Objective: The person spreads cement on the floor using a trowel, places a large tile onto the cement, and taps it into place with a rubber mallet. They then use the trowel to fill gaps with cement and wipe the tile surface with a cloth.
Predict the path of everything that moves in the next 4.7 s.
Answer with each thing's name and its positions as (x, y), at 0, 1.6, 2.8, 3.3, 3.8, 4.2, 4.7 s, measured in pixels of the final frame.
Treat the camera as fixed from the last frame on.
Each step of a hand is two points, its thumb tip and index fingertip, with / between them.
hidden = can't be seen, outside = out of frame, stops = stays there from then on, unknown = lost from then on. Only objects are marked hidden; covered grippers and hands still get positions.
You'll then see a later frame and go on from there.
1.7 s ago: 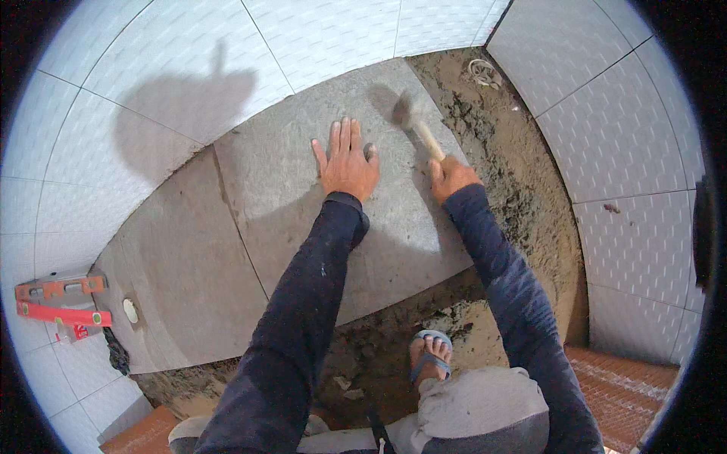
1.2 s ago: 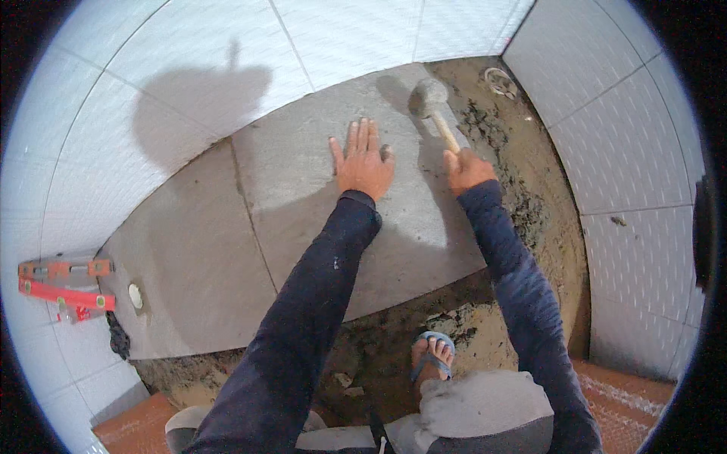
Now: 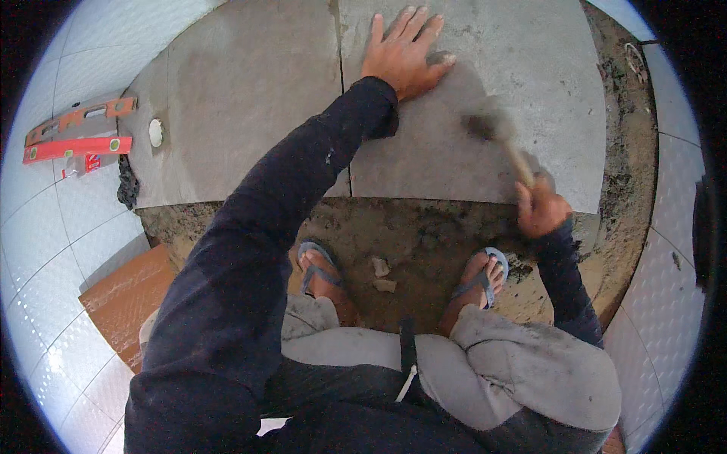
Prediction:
rubber mallet with wooden handle: (508, 148) (578, 295) stops
metal trowel: hidden (464, 453) (452, 450) (566, 316) (385, 192) (532, 194) (621, 215)
left hand: (451, 57)/(435, 17) outside outside (444, 66)/(459, 35) (446, 88)/(455, 51) (440, 92)/(454, 55) (433, 92)/(450, 58)
right hand: (525, 180)/(535, 177) (497, 423)/(498, 422) (457, 438)/(454, 433) (544, 347)/(558, 337) (429, 234)/(430, 212) (555, 241)/(559, 225) (623, 258)/(629, 247)

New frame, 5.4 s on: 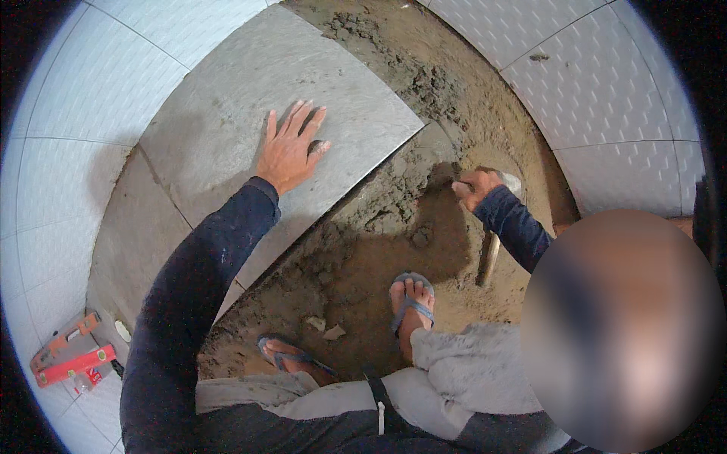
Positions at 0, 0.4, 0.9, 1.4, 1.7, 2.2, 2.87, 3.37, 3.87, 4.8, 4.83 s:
metal trowel: (435, 176) (423, 201) (514, 255) (593, 378) (577, 376) (548, 346) (437, 247) (495, 317) (523, 373) (539, 380) (539, 380)
left hand: (323, 144)/(322, 112) (322, 149)/(323, 116) (312, 150)/(318, 120) (283, 137)/(290, 111) (238, 145)/(239, 120) (192, 286)/(200, 266) (75, 304)/(76, 269) (246, 198)/(255, 181) (380, 198)/(384, 188) (494, 228)/(492, 209) (486, 222)/(484, 203)
right hand: (454, 186)/(459, 184) (442, 222)/(444, 235) (510, 284)/(498, 291) (580, 385)/(574, 379) (575, 382)/(568, 380) (359, 243)/(362, 228) (432, 290)/(443, 263) (465, 328)/(450, 332) (483, 373)/(468, 374) (495, 395)/(481, 388) (494, 399)/(480, 392)

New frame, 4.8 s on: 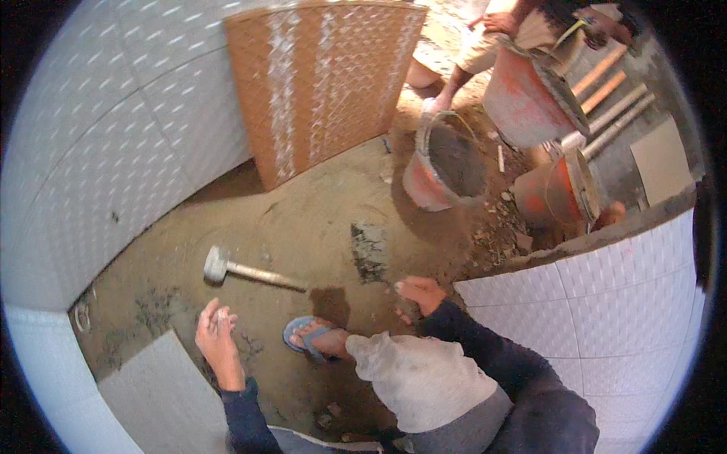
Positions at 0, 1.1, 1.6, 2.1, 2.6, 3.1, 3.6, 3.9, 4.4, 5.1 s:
metal trowel: (373, 259) (370, 232) (219, 316) (227, 346) (252, 333) (361, 206) (249, 358) (264, 379) (288, 355) (315, 354)
orange cement bucket with yellow-green handle: (444, 168) (341, 217) (316, 284) stops
left hand: (222, 311)/(216, 300) (120, 409)/(105, 401) outside outside outside outside outside outside outside outside
right hand: (401, 285)/(393, 296) (408, 228)/(412, 215) (236, 299)/(230, 289) (234, 337)/(227, 328) (269, 323)/(283, 313) (383, 198)/(373, 179) (258, 342)/(251, 329) (268, 367)/(260, 354) (306, 338)/(314, 330) (329, 334)/(322, 326)

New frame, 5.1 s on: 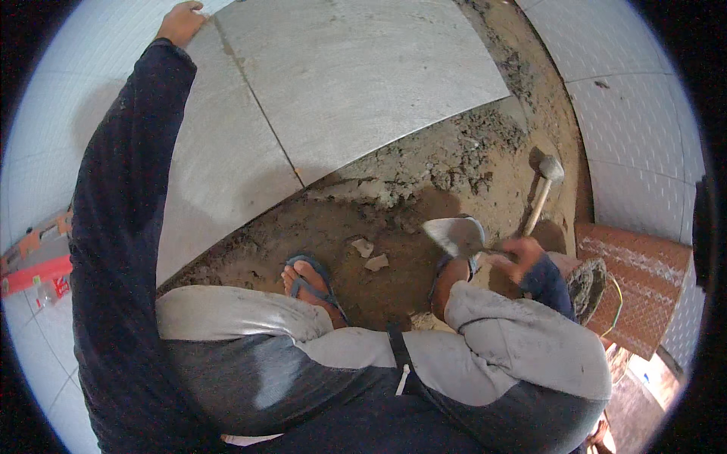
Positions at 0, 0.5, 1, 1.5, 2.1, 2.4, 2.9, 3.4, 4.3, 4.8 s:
metal trowel: (460, 238) (410, 208) (372, 198) (358, 189) (440, 216) (577, 301) (563, 193) (521, 134) (601, 232) (533, 201)
left hand: (203, 12)/(198, 1) (150, 44)/(146, 36) (159, 28)/(154, 23) outside (231, 17)/(234, 7) (308, 17)/outside (308, 12)/outside (186, 37)/(185, 25) (265, 7)/outside (211, 24)/(209, 11)
right hand: (499, 265)/(498, 256) (438, 204)/(444, 194) (391, 187)/(405, 181) (382, 183)/(393, 174) (467, 251)/(480, 247) (568, 330)/(574, 329) (551, 219)/(556, 218) (509, 147)/(510, 153) (583, 263)/(574, 263) (536, 219)/(536, 217)

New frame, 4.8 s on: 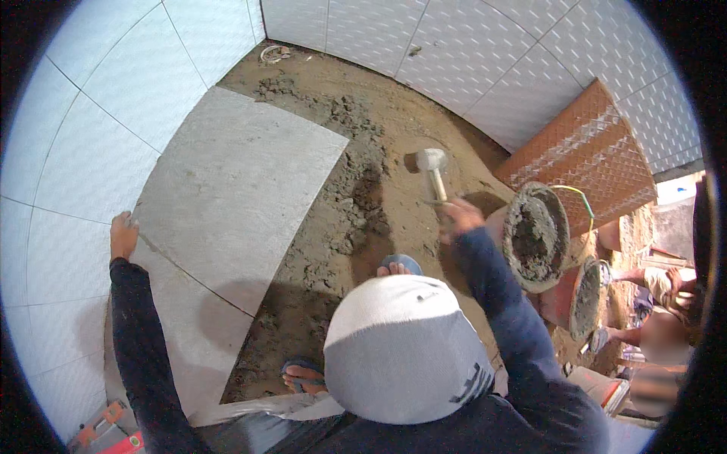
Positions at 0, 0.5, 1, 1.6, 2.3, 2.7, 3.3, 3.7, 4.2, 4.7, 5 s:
metal trowel: (432, 196) (351, 156) (308, 217) (318, 240) (378, 130) (386, 121) (338, 213) (377, 134) (344, 189) (312, 245) (292, 268)
left hand: (134, 224)/(128, 213) (149, 229)/(145, 209) (269, 196)/(270, 171) (145, 241)/(139, 228) (143, 224)/(137, 213) (144, 222)/(139, 210) (144, 216)/(138, 204) (135, 234)/(129, 220) (135, 227)/(129, 217) (133, 238)/(128, 230) (136, 220)/(130, 211)
right hand: (444, 208)/(446, 205) (350, 168)/(347, 185) (316, 226)/(315, 243) (351, 243)/(348, 231) (406, 132)/(404, 124) (416, 127)/(414, 121) (374, 208)/(374, 199) (401, 132)/(400, 125) (376, 197)/(380, 189) (344, 249)/(343, 238) (323, 271)/(323, 260)

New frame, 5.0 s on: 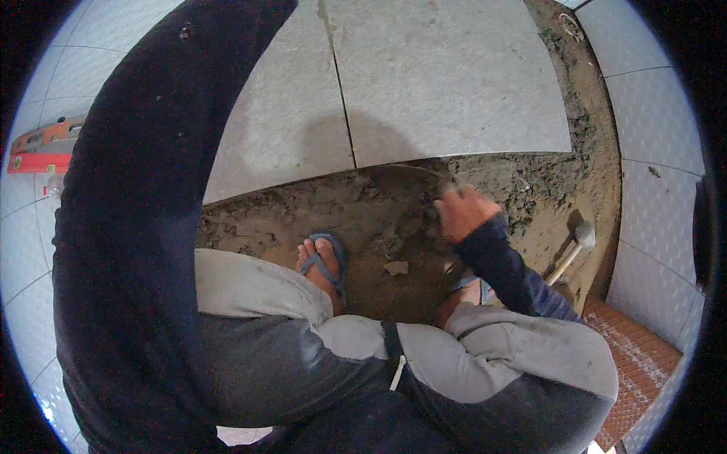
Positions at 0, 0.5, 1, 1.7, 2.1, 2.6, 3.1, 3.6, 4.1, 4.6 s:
metal trowel: (418, 170) (449, 171) (498, 160) (601, 110) outside (544, 24) (575, 136) (579, 123) (562, 59) (556, 47)
left hand: outside outside outside (509, 28)/(502, 5) stops
right hand: (441, 206)/(451, 198) (465, 205)/(474, 201) (518, 192)/(522, 183) (599, 113)/(599, 106) (556, 11)/(559, 25) (560, 31)/(568, 48) (596, 155)/(597, 162) (596, 158)/(602, 154) (572, 83)/(576, 82) (568, 77)/(571, 77)

